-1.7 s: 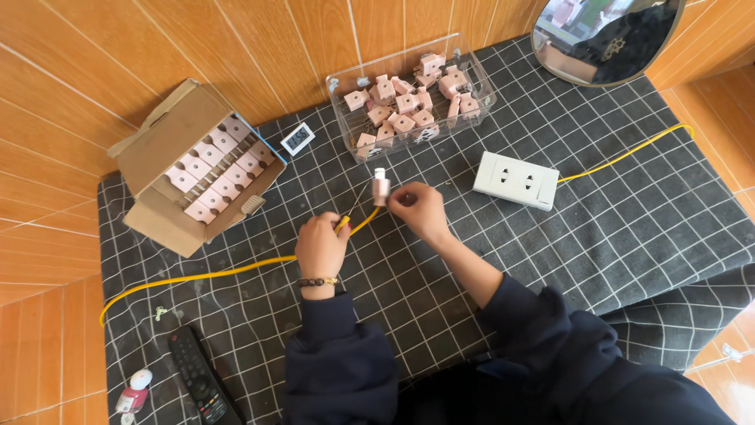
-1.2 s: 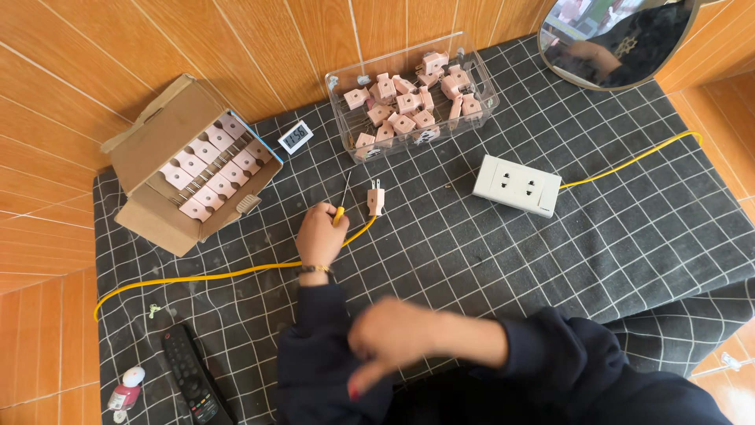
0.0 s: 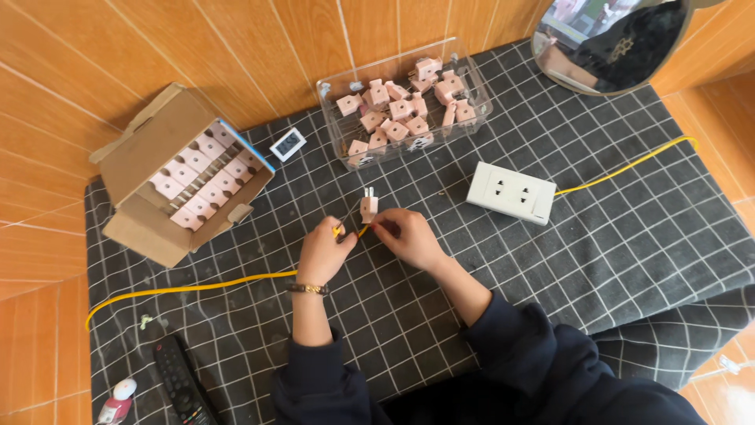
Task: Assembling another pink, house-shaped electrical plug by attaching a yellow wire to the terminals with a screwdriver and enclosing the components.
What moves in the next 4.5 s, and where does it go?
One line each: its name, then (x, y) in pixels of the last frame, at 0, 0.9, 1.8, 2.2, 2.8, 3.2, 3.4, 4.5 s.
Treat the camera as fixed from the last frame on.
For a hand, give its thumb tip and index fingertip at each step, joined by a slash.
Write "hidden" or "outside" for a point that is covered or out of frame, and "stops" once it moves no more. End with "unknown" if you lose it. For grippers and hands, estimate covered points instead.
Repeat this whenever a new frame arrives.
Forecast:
yellow cable: (230, 282) (237, 284) (243, 281) stops
pink plug shell base: (369, 210) (386, 191) (398, 196) stops
left hand: (355, 237)/(343, 236) (369, 238)/(366, 226) (341, 236)/(345, 221) (340, 232)/(348, 226) (346, 232)/(354, 228) (340, 225)/(346, 215) (345, 224)/(349, 213) (329, 214)/(340, 222)
right hand: (374, 228)/(372, 225) (388, 198)/(380, 199) (412, 190)/(384, 187) (409, 190)/(383, 188) (404, 190)/(384, 191) (398, 192)/(391, 186) (398, 193)/(393, 183) (388, 198)/(387, 189)

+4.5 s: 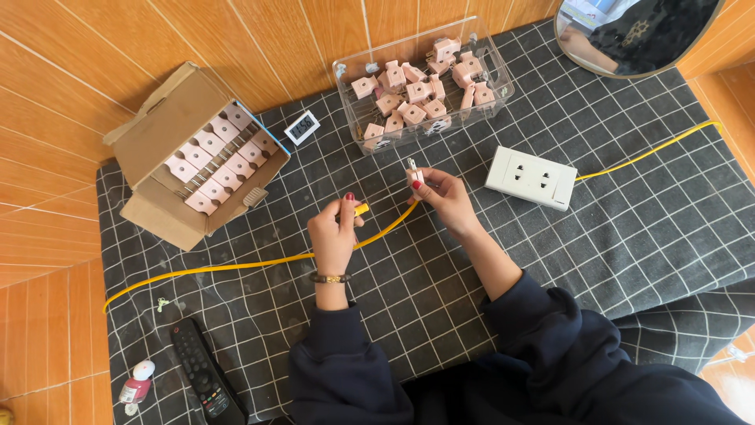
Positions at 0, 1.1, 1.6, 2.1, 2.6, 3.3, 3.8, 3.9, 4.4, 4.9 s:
yellow-handled screwdriver: (361, 209) (364, 208) (364, 206) (357, 205) (390, 236) (380, 229) (386, 235) (384, 233) (364, 208) (365, 210)
pink plug shell base: (414, 178) (415, 177) (417, 177) (420, 181) (417, 181) (446, 168) stops
pink plug shell cover: hidden hidden hidden (432, 181) (430, 187) (424, 156) stops
left hand: (350, 196)/(360, 205) (356, 201)/(364, 205) (367, 207)/(367, 194) (349, 200)/(356, 200) (393, 239)/(395, 228) (386, 222)/(384, 211) (390, 228)/(391, 219) (392, 229)/(391, 216) (366, 212)/(367, 197) (364, 214)/(368, 201)
right hand: (410, 180)/(407, 172) (410, 181)/(409, 174) (411, 181)/(411, 174) (407, 186)/(415, 175) (427, 167)/(417, 170) (436, 167)/(440, 148) (413, 183)/(414, 177) (417, 180)/(418, 177) stops

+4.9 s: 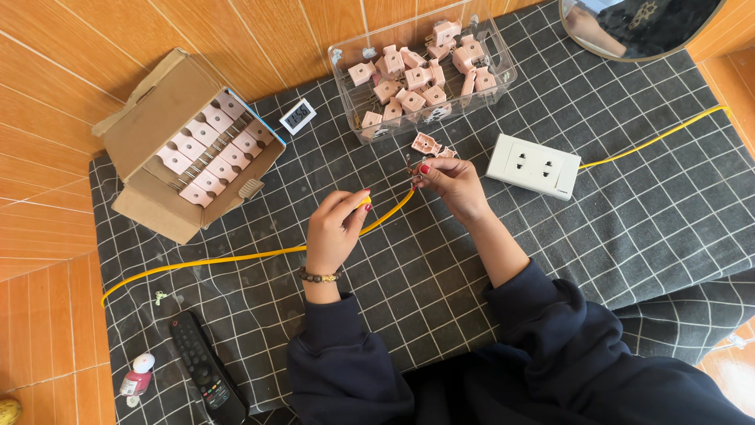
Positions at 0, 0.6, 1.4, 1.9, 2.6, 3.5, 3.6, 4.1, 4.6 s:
yellow-handled screwdriver: (365, 201) (366, 203) (356, 200) (381, 216) (383, 216) (361, 203) stops
left hand: (364, 205)/(368, 192) (358, 196)/(367, 196) (352, 193)/(353, 199) (390, 220)/(386, 209) (397, 224)/(392, 202) (360, 204)/(365, 193) (361, 205)/(367, 193) (359, 204)/(362, 186) (359, 198)/(367, 201)

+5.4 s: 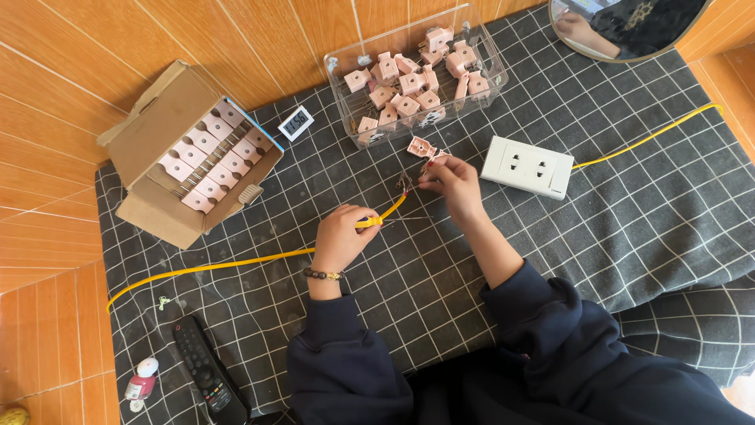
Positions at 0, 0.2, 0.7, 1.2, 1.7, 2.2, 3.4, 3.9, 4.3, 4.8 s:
yellow-handled screwdriver: (373, 222) (353, 209) (385, 215) (375, 214) (369, 213) (365, 212) (372, 216) (356, 190) (367, 198) (369, 201)
yellow cable: (262, 259) (253, 252) stops
pink plug shell base: (439, 156) (439, 156) (439, 156) (438, 165) (438, 176) (403, 194) (394, 210) (409, 177) (426, 166) (424, 167)
left hand: (378, 225)/(377, 215) (358, 213)/(354, 205) (387, 215)/(398, 196) (376, 212)/(386, 200) (372, 208)/(379, 198) (371, 204)/(377, 195) (372, 210)/(382, 203) (358, 196)/(349, 173) (369, 202)/(364, 191) (365, 200)/(367, 203)
right hand: (431, 163)/(427, 166) (425, 167)/(423, 168) (394, 206)/(391, 207) (436, 171)/(437, 151) (418, 181)/(427, 154) (395, 200)/(392, 191) (390, 214)/(382, 206) (408, 178)/(405, 169) (417, 170)/(416, 158) (416, 172)/(416, 158)

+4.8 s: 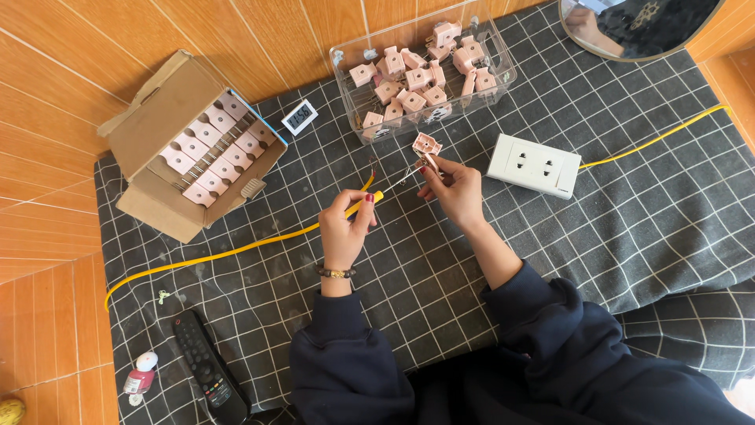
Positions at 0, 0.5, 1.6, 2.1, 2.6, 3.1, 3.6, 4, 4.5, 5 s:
yellow-handled screwdriver: (374, 198) (374, 198) (375, 194) (376, 196) (376, 196) (378, 197) (381, 191) (379, 196) (378, 194) (389, 219)
left hand: (370, 197)/(372, 200) (373, 196)/(369, 194) (376, 200)/(373, 193) (369, 195)/(368, 194) (375, 199)/(381, 189) (368, 194)/(368, 184) (378, 196)/(383, 187) (369, 193)/(367, 178) (370, 195)/(377, 180) (393, 202)/(396, 190)
right hand: (422, 170)/(422, 155) (422, 169)/(423, 154) (421, 169)/(419, 158) (425, 169)/(423, 156) (428, 172)/(426, 157) (427, 173)/(425, 159) (428, 172)/(425, 159) (427, 173)/(425, 158) (425, 172)/(422, 157) (441, 153)/(436, 154)

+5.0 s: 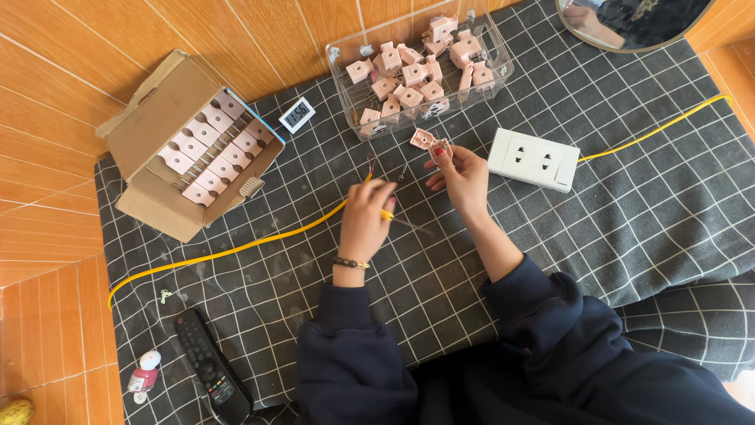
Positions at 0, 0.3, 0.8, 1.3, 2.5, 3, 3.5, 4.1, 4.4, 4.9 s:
yellow-handled screwdriver: (388, 216) (402, 223) (403, 227) (395, 219) (390, 207) (372, 202) (375, 205) (352, 192) (371, 189) (372, 195)
pink plug shell base: (441, 152) (439, 152) (427, 165) (417, 170) (423, 163) (402, 194) (400, 194) (418, 163) (431, 153) (429, 154)
left hand: (392, 199)/(395, 187) (404, 212)/(408, 187) (400, 221)/(414, 197) (393, 209)/(408, 194) (392, 208)/(399, 201) (381, 194)/(386, 189) (381, 198)/(389, 193) (366, 192)/(346, 179) (372, 194)/(370, 177) (369, 192)/(369, 188)
right hand: (439, 149)/(434, 150) (435, 150)/(431, 152) (425, 162)/(420, 166) (414, 167)/(408, 173) (421, 161)/(415, 163) (397, 192)/(391, 197) (397, 200)/(391, 198) (415, 164)/(408, 166) (428, 155)/(426, 155) (423, 161)/(425, 157)

